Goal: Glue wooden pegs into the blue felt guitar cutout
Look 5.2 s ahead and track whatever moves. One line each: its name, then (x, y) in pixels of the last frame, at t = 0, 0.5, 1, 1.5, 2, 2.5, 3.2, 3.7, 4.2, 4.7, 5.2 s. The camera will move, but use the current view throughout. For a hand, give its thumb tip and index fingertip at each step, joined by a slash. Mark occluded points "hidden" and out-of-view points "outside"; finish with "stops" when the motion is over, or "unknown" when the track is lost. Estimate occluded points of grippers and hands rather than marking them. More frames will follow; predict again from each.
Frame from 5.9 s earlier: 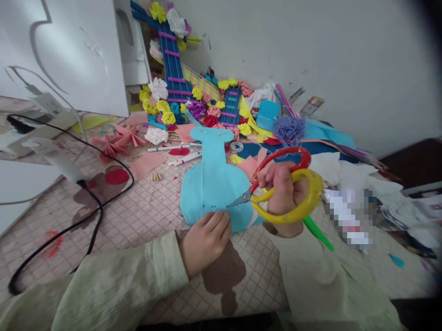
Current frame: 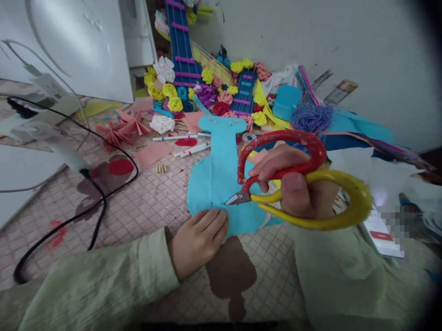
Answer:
red and yellow scissors: hidden (276, 187) (309, 193) (276, 181) (275, 182) (261, 187) (352, 164) (306, 175) (267, 184) (266, 187) (258, 186)
left hand: (225, 235)/(229, 222) (227, 234)/(229, 221) (226, 235)/(230, 221) (226, 235)/(229, 221) (227, 236)/(230, 221) (227, 233)/(230, 221) (220, 238)/(227, 228) (213, 231)/(217, 220) stops

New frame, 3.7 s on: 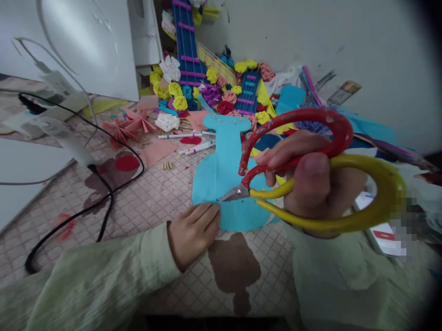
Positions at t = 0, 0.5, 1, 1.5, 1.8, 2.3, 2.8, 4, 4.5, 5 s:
red and yellow scissors: (315, 167) (279, 176) (278, 179) (270, 178) (254, 181) (262, 183) (312, 174) hidden (259, 168) (263, 167)

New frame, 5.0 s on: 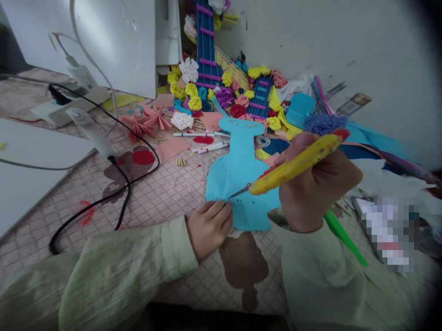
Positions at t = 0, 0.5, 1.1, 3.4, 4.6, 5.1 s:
red and yellow scissors: (285, 168) (280, 171) (278, 172) (325, 197) stops
small wooden peg: hidden hidden hidden hidden (298, 199) (292, 171)
left hand: (232, 222)/(234, 213) (232, 223)/(234, 213) (232, 223)/(234, 213) (181, 161)/(177, 156) (234, 184)/(229, 168) (250, 194)/(240, 180)
right hand: (293, 141)/(277, 157) (288, 143)/(274, 160) (279, 148)/(272, 160) (375, 237)/(348, 226) (311, 198)/(295, 198) (302, 172)/(292, 173)

